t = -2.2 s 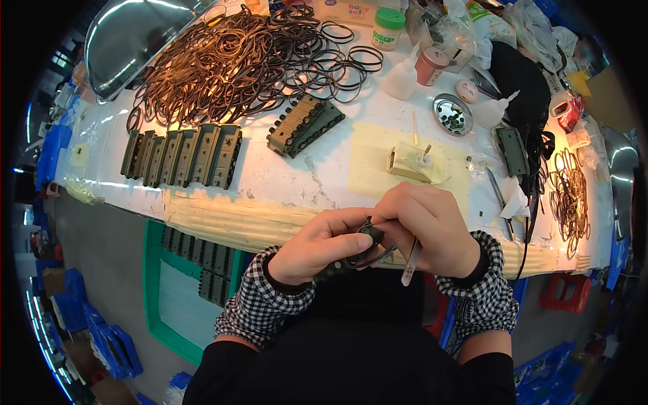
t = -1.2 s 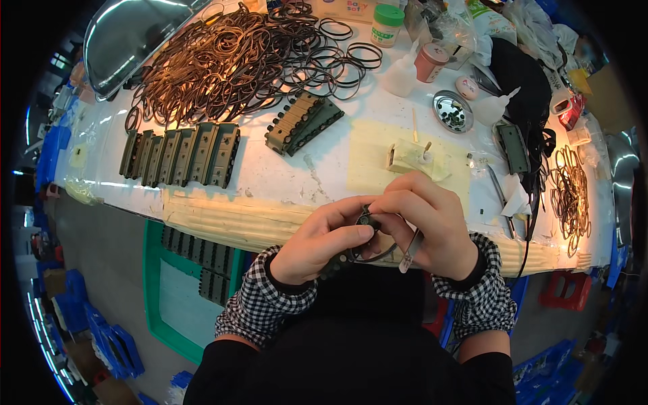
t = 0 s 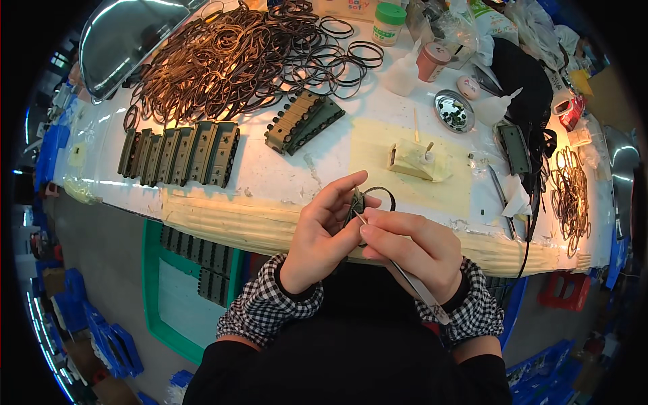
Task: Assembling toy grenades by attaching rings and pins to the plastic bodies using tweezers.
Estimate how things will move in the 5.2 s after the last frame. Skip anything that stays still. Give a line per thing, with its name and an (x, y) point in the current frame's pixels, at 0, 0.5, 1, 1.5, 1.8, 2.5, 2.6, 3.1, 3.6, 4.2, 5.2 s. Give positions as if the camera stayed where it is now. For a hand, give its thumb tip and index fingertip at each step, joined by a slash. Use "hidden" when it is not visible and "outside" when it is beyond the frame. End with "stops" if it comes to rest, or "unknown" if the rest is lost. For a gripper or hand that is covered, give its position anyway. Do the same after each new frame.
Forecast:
dark green toy tank chassis: (352, 215) (353, 216) (353, 216) (359, 219) (359, 230) (359, 239) (358, 239) (355, 243) (357, 237) (364, 232) (366, 235)
black rubber track loop: (377, 196) (378, 199) (378, 199) (381, 239) (370, 250) (375, 251) (375, 251) (376, 252) (379, 248) (383, 239) (380, 251)
metal tweezers: (403, 270) (395, 280) (394, 278) (402, 213) (406, 236) (400, 259) (399, 259) (400, 255) (405, 252) (410, 236) (405, 253)
left hand: (366, 220)/(365, 175) (371, 221)/(364, 178) (373, 227)/(365, 181) (372, 225)/(374, 181) (369, 229)/(382, 193) (370, 223)/(386, 190) (370, 221)/(384, 187) (368, 219)/(379, 186) (364, 216)/(376, 180) (362, 207)/(358, 164) (378, 234)/(382, 193)
right hand: (367, 253)/(370, 232) (375, 259)/(370, 236) (377, 257)/(372, 237) (403, 207)/(389, 189) (379, 218)/(375, 203) (384, 230)/(379, 208) (385, 231)/(379, 208) (386, 230)/(379, 206) (389, 222)/(377, 202) (390, 211)/(381, 192) (387, 222)/(388, 210)

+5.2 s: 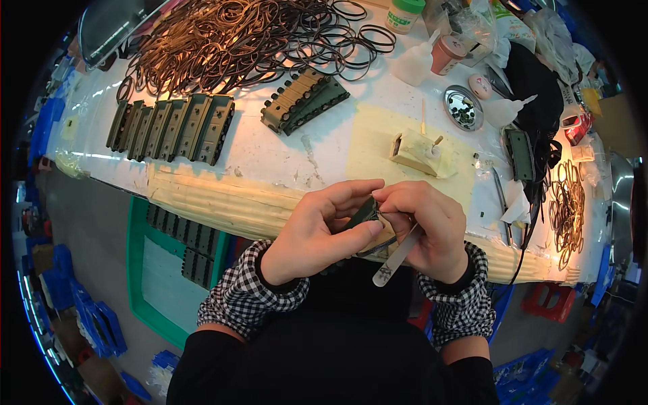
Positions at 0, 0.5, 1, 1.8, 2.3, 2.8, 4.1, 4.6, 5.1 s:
dark green toy tank chassis: (362, 228) (361, 228) (360, 231) (363, 231) (359, 230) (368, 227) (356, 195) stops
black rubber track loop: (377, 246) (377, 246) (374, 249) (377, 241) (377, 239) (381, 234) (371, 188) (364, 193) (363, 198)
metal tweezers: (403, 250) (391, 261) (398, 257) (403, 255) (395, 256) (386, 247) (384, 244) (379, 244) (356, 281)
left hand: (377, 227)/(383, 184) (373, 231)/(385, 189) (371, 226)/(384, 188) (373, 212)/(379, 174) (368, 204)/(371, 158) (366, 198)/(373, 184) (345, 148)/(353, 144) (349, 149)/(355, 144) (352, 148)/(356, 144)
right hand: (386, 215)/(389, 203) (386, 226)/(385, 205) (383, 218)/(388, 207) (387, 217)/(389, 203) (390, 220)/(382, 199) (385, 213)/(383, 195) (369, 228)/(379, 218) (376, 235)/(379, 226) (377, 251)/(371, 235)

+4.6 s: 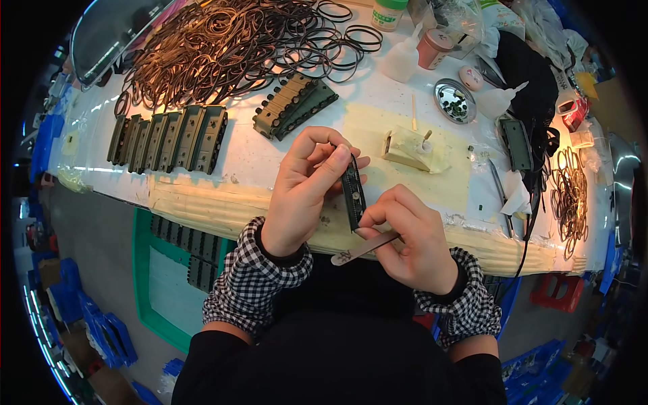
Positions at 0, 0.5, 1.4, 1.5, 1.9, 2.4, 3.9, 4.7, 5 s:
dark green toy tank chassis: (351, 194) (352, 197) (353, 198) (351, 196) (344, 187) (349, 188) (353, 200) (367, 217) (369, 212)
black rubber track loop: (356, 192) (356, 197) (357, 198) (355, 196) (348, 186) (353, 187) (357, 199) (372, 217) (373, 214)
metal tweezers: (375, 243) (354, 281) (411, 220) (409, 216) (407, 229) (422, 222) (426, 244) (432, 212) (435, 213)
left hand: (339, 150)/(345, 144) (341, 148)/(346, 144) (341, 154)/(347, 147) (337, 151)/(345, 146) (320, 145)/(328, 134) (322, 151)/(326, 134) (337, 155)/(347, 144) (367, 223)/(378, 166) (362, 221)/(379, 166)
right hand: (372, 234)/(373, 224) (374, 250)/(366, 234) (366, 223)/(369, 231) (366, 224)/(367, 235) (362, 233)/(364, 236) (367, 234)/(371, 235) (381, 227)/(385, 227) (391, 199)/(388, 173) (393, 201)/(388, 176)

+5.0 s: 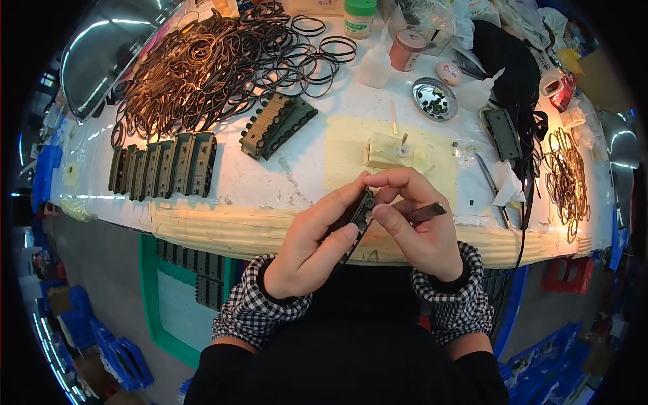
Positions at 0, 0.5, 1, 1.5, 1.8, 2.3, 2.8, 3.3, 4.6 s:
dark green toy tank chassis: (354, 221) (353, 237) (341, 221) (343, 211) (345, 199) (356, 185) (359, 185) stops
black rubber track loop: (358, 222) (355, 238) (343, 219) (349, 213) (348, 202) (358, 187) (361, 188) stops
metal tweezers: (419, 215) (421, 225) (424, 222) (414, 222) (502, 213) (455, 179) (465, 188) (443, 187) (443, 188)
thin glue applicator needle: (404, 142) (404, 142) (404, 142) (404, 142) (404, 142) (404, 142) (423, 148) (395, 173) (397, 169)
left hand: (348, 230)/(360, 175) (343, 239)/(359, 222) (360, 228)/(358, 215) (354, 223)/(352, 205) (348, 209)/(344, 192) (352, 195)/(350, 177) (353, 198)/(351, 177) (353, 198)/(353, 178) (357, 200)/(358, 179)
right hand: (377, 207)/(370, 183) (379, 222)/(373, 220) (380, 212)/(376, 206) (374, 212)/(369, 200) (489, 173)/(434, 157) (429, 142)/(437, 140) (424, 151)/(435, 144) (403, 162)/(403, 158) (403, 160)/(402, 160)

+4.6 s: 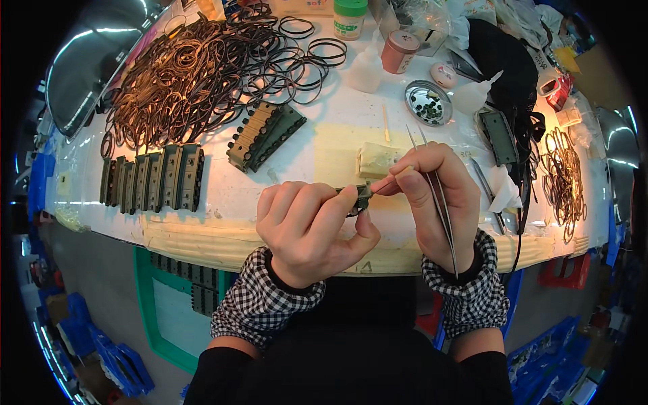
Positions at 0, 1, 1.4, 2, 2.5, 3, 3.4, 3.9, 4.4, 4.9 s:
dark green toy tank chassis: (354, 199) (355, 198) (355, 198) (361, 203) (348, 202) (361, 225) (365, 225) (366, 227) (367, 227) (349, 211)
black rubber track loop: (356, 204) (357, 202) (357, 203) (363, 208) (349, 205) (376, 207) (383, 207) (384, 208) (385, 209) (346, 210)
metal tweezers: (438, 202) (434, 238) (441, 233) (432, 253) (500, 241) (428, 180) (462, 213) (449, 208) (470, 204) (430, 180)
thin glue applicator needle: (390, 183) (396, 153) (396, 153) (396, 153) (396, 153) (399, 158) (411, 193) (399, 192) (413, 181) (405, 154)
left hand: (348, 213)/(350, 194) (357, 210)/(347, 193) (355, 209)/(347, 193) (364, 217)/(356, 201) (352, 209)/(346, 193) (343, 205)/(353, 203) (347, 205)/(359, 202) (346, 205)/(358, 204) (349, 206)/(359, 204) (357, 218)/(346, 198)
right hand: (396, 174)/(395, 174) (393, 231)/(406, 198) (389, 227)/(397, 205) (391, 239)/(391, 224) (436, 228)/(452, 214) (404, 158)/(412, 151) (413, 186)/(421, 179) (401, 188)/(408, 185) (429, 171)/(428, 170) (411, 160)/(417, 151)

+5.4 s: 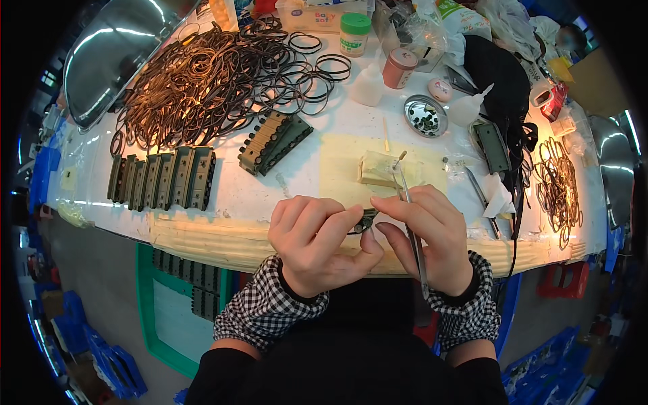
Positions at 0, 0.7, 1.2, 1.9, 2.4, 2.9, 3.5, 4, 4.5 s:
dark green toy tank chassis: (359, 220) (351, 206) (335, 183) (334, 193) (342, 221) (340, 222) (348, 204) (385, 242) (381, 241)
black rubber track loop: (360, 224) (354, 196) (340, 200) (337, 206) (321, 202) (320, 204) (347, 185) (367, 232) (364, 230)
metal tweezers: (413, 231) (437, 215) (399, 227) (393, 236) (400, 235) (400, 241) (431, 212) (435, 200) hidden
left hand: (354, 231)/(356, 213) (317, 226)/(302, 170) (325, 207)/(333, 192) (326, 215)/(330, 197) (331, 221)/(337, 200) (330, 222)/(335, 202) (326, 214)/(323, 171) (371, 274)/(379, 232) (370, 275)/(377, 229)
right hand: (386, 226)/(381, 199) (399, 222)/(397, 208) (358, 218)/(376, 191) (359, 213)/(368, 195) (351, 229)/(356, 194) (349, 232)/(354, 196) (383, 204)/(393, 170) (386, 192)/(385, 165) unknown

